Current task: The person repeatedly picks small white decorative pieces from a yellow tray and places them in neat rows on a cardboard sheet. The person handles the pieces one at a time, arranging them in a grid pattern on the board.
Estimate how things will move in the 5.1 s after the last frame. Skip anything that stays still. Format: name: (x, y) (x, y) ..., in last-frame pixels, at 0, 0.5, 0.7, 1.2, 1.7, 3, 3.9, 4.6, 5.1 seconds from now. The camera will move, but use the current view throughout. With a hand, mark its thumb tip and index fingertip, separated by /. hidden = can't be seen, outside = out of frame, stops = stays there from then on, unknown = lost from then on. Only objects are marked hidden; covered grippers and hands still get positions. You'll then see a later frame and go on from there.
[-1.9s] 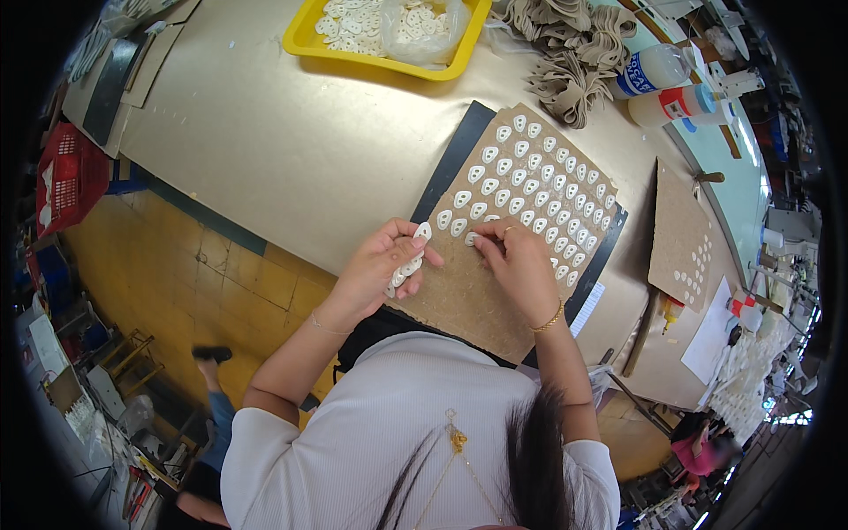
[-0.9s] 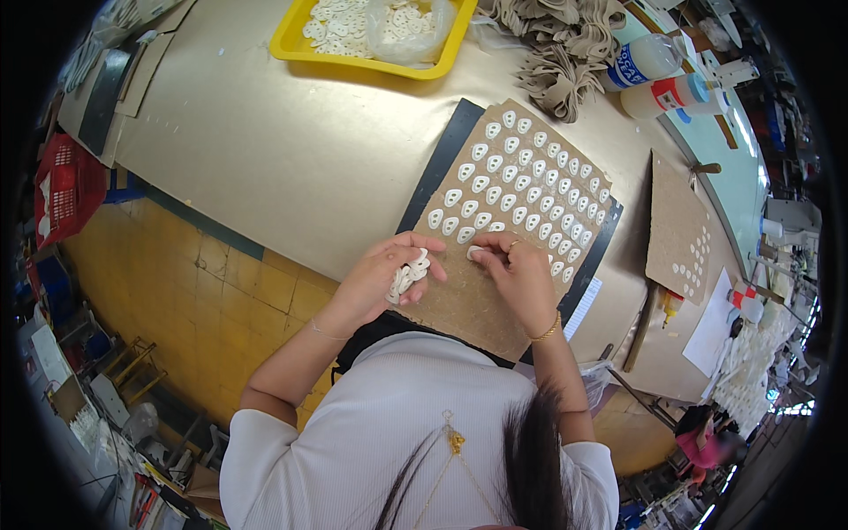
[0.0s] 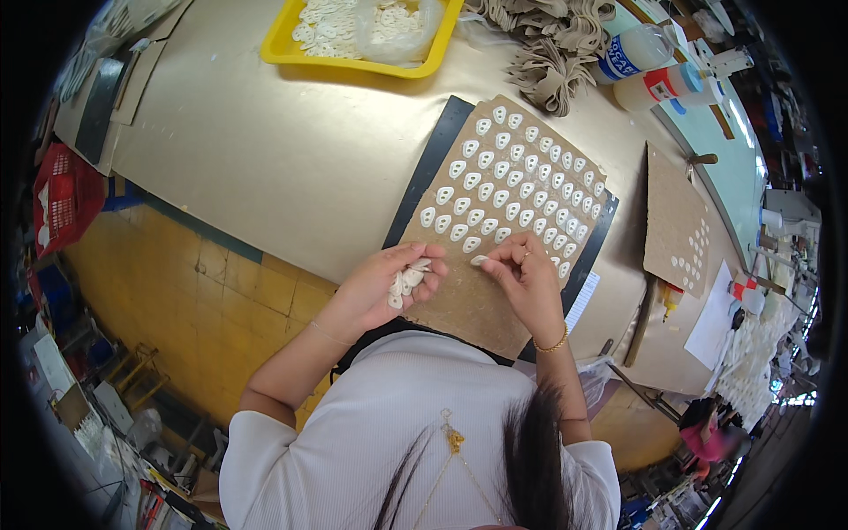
first bunch of small white pieces: (407, 282) (416, 282) (418, 285) (420, 287) (426, 281) (434, 288) (440, 292) (434, 290) (431, 287)
small white oval piece: hidden hidden hidden hidden hidden hidden (529, 293) (525, 285) (521, 273)
left hand: (417, 246)/(439, 254) (432, 253)/(452, 240) (434, 255)/(451, 243) (437, 260)/(450, 261) (443, 263)/(450, 259) (460, 266)/(460, 264) (464, 271)/(470, 267) (459, 271)/(462, 261) (460, 273)/(457, 261)
right hand: (485, 264)/(490, 258) (492, 252)/(503, 247) (475, 263)/(475, 246) (495, 283)/(499, 279) (497, 266)/(514, 267) (509, 286)/(511, 276) (536, 290)/(529, 280) (525, 282)/(526, 274) (521, 276)/(530, 266)

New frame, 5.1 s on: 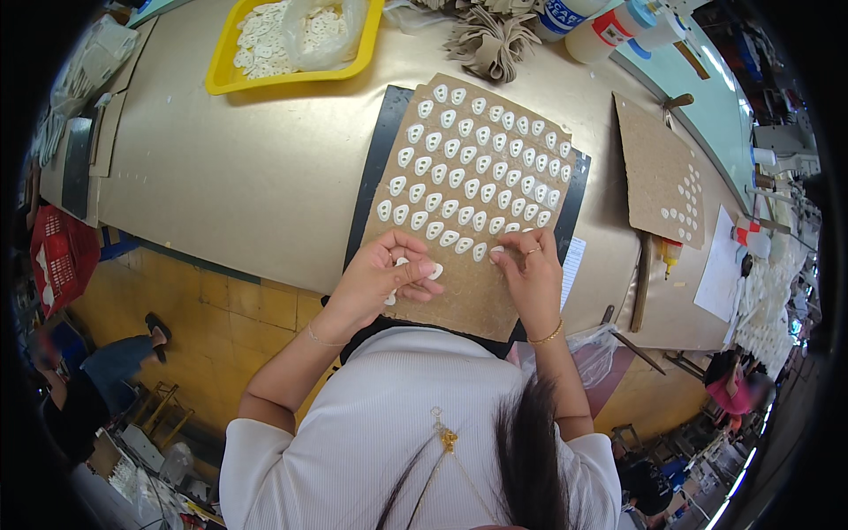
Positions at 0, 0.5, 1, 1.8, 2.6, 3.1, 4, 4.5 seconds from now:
first bunch of small white pieces: (401, 281) (409, 296) (413, 293) (414, 293) (416, 300) (376, 275) (313, 233) (326, 221)
small white oval piece: (435, 270) (490, 273) (509, 263) stops
small white oval piece: hidden hidden hidden (546, 270) (528, 262) hidden hidden hidden
small white oval piece: hidden hidden hidden hidden (450, 285) (456, 271) (433, 241) (427, 239)
left hand: (428, 262)/(425, 250) (433, 264)/(444, 258) (435, 263)/(444, 264) (423, 255)/(445, 264) (444, 277)/(451, 254) (443, 267)/(444, 252) (310, 209)/(315, 224) (310, 205)/(325, 189)
right hand: (498, 255)/(505, 242) (491, 277)/(493, 268) (510, 264)/(516, 256) (534, 273)/(534, 263) (525, 262)/(535, 246) (451, 281)/(445, 260) (435, 237)/(431, 230) (424, 240)/(421, 225)

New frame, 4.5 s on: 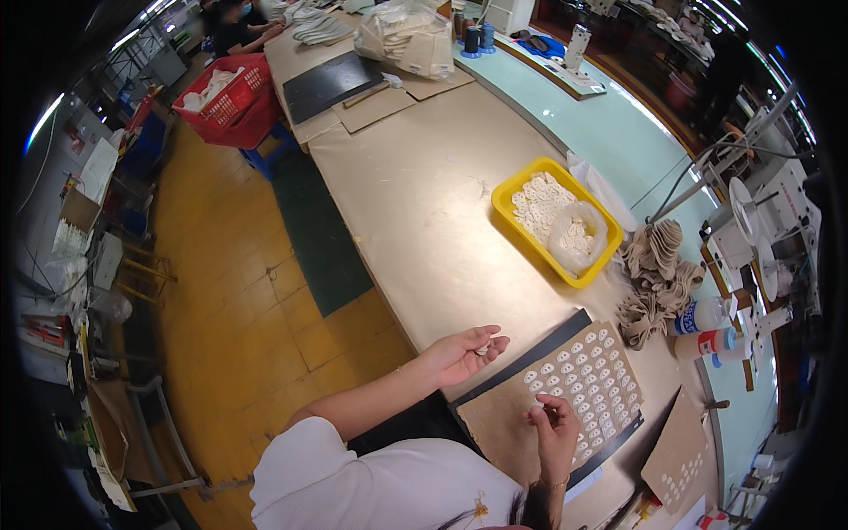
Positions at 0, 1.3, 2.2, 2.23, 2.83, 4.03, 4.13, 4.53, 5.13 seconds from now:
first bunch of small white pieces: (482, 348) (489, 354) (473, 360) (474, 362) (497, 387) (485, 378) (485, 378) (483, 383) (483, 370)
small white oval piece: (537, 408) (535, 406) (510, 400) (508, 400) (515, 387) stops
small white oval piece: hidden hidden (484, 356) (485, 357) (504, 382) (520, 405) (518, 402) stops
small white oval piece: hidden hidden hidden hidden hidden (506, 372) (506, 372) (510, 379) (525, 417)
left hand: (485, 331)/(498, 330) (494, 338)/(501, 344) (480, 345)/(484, 350) (480, 346)/(483, 352) (501, 373)/(499, 382) (500, 365)/(499, 374) (499, 365)/(499, 374) (502, 373)/(501, 382) (495, 355)/(503, 352)
right hand: (535, 407)/(539, 398) (536, 406)/(539, 400) (517, 401)/(516, 400) (514, 400)/(514, 399) (512, 390)/(518, 372) (523, 406)/(523, 404) (521, 403)/(522, 401) (523, 401)/(532, 389) (528, 417)/(529, 410)

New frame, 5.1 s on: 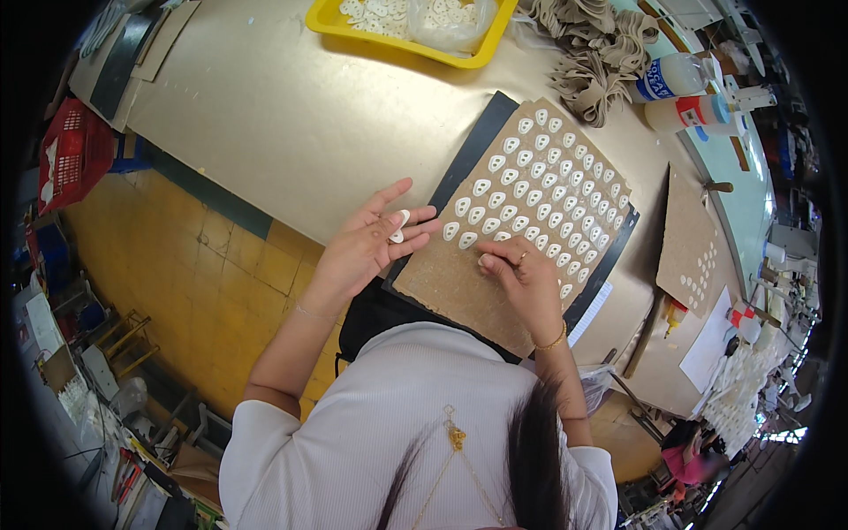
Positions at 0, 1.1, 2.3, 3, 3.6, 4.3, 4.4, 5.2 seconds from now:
first bunch of small white pieces: (399, 228) hidden (233, 254) (446, 279) hidden hidden hidden hidden
small white oval piece: hidden hidden hidden (464, 273) (493, 269) hidden hidden (494, 266)
small white oval piece: hidden hidden hidden hidden (415, 241) (448, 278) (456, 278) (504, 279)
left hand: (401, 203)/(415, 192) (383, 261)/(376, 259) (240, 230)/(248, 244) (461, 258)/(473, 225) (429, 243)/(413, 192) (448, 273)/(463, 236) (460, 274)/(475, 243) (468, 21)/(465, 15)
right hand: (487, 258)/(485, 248) (472, 279)/(482, 263) (482, 297)/(490, 269) (475, 275)/(472, 253) (494, 270)/(495, 262) (459, 290)/(464, 264) (461, 289)/(467, 269) (510, 275)/(510, 270)

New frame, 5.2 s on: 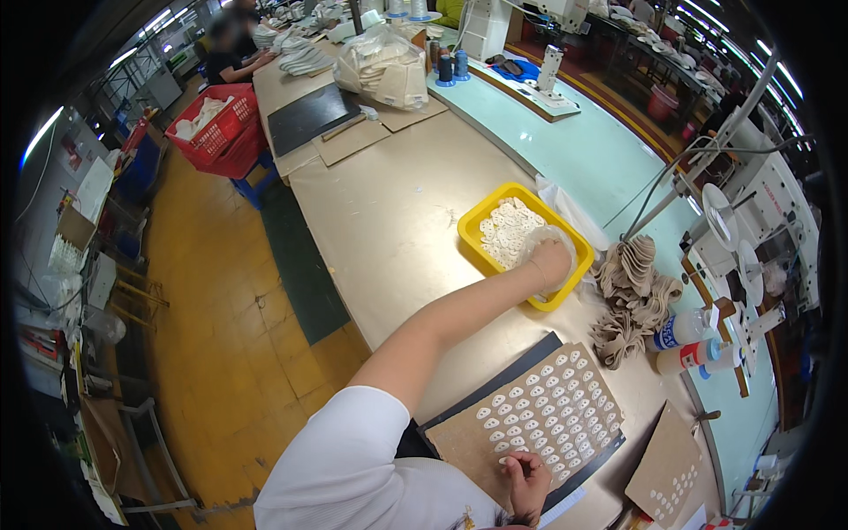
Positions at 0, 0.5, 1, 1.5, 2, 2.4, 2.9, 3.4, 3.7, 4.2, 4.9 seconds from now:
second bunch of small white pieces: hidden hidden hidden hidden (535, 228) (473, 248) (444, 284) (445, 297) (447, 295) (445, 291) (460, 356)
left hand: (557, 266)/(557, 260) (560, 273)/(559, 264) (557, 263)/(558, 259) (558, 251)/(558, 249) (542, 212)/(546, 216) (475, 224)/(486, 226) (447, 257)/(457, 261) (448, 269)/(458, 276) (445, 272)/(457, 275) (447, 271)/(454, 268) (471, 333)/(486, 342)

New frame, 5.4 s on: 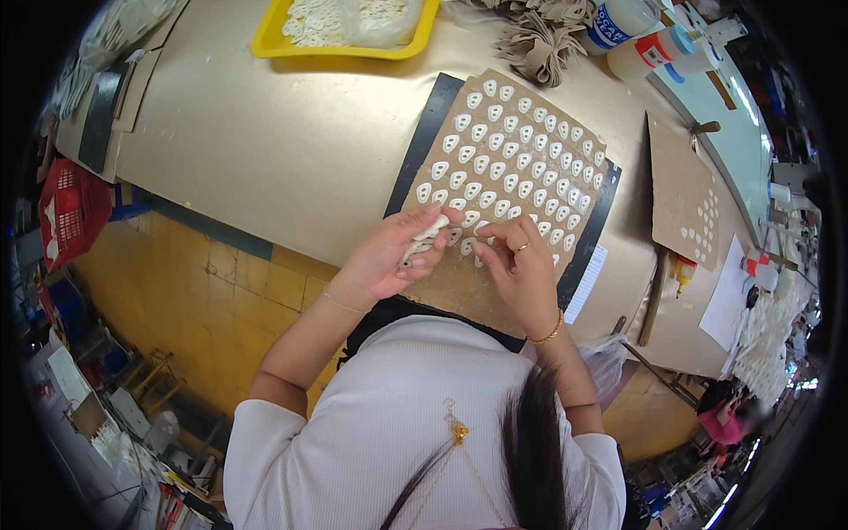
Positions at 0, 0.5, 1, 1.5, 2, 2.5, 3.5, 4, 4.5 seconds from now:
second bunch of small white pieces: (424, 240) (448, 252) (427, 255) (410, 250) (417, 255) (422, 266) (431, 278) (442, 288) (440, 289)
small white oval piece: hidden (457, 240) (519, 266) (509, 274) (503, 270) (494, 262) stops
small white oval piece: hidden hidden hidden hidden hidden (449, 249) (509, 277) (511, 274) (512, 270)
small white oval piece: hidden hidden hidden hidden hidden hidden (455, 265) (470, 295) (522, 277)
left hand: (428, 204)/(455, 218) (457, 207)/(472, 222) (437, 217)/(455, 231) (415, 210)/(437, 221) (424, 218)/(450, 235) (442, 237)/(455, 243) (452, 248)/(461, 266) (473, 275)/(462, 293) (455, 245)/(472, 279)
right hand: (476, 252)/(483, 234) (458, 248)/(471, 236) (516, 268)/(530, 270) (506, 276)/(508, 266) (505, 269)/(505, 263) (501, 264)/(511, 253) (513, 279)/(516, 273) (482, 298)/(490, 274) (520, 280)/(517, 265)

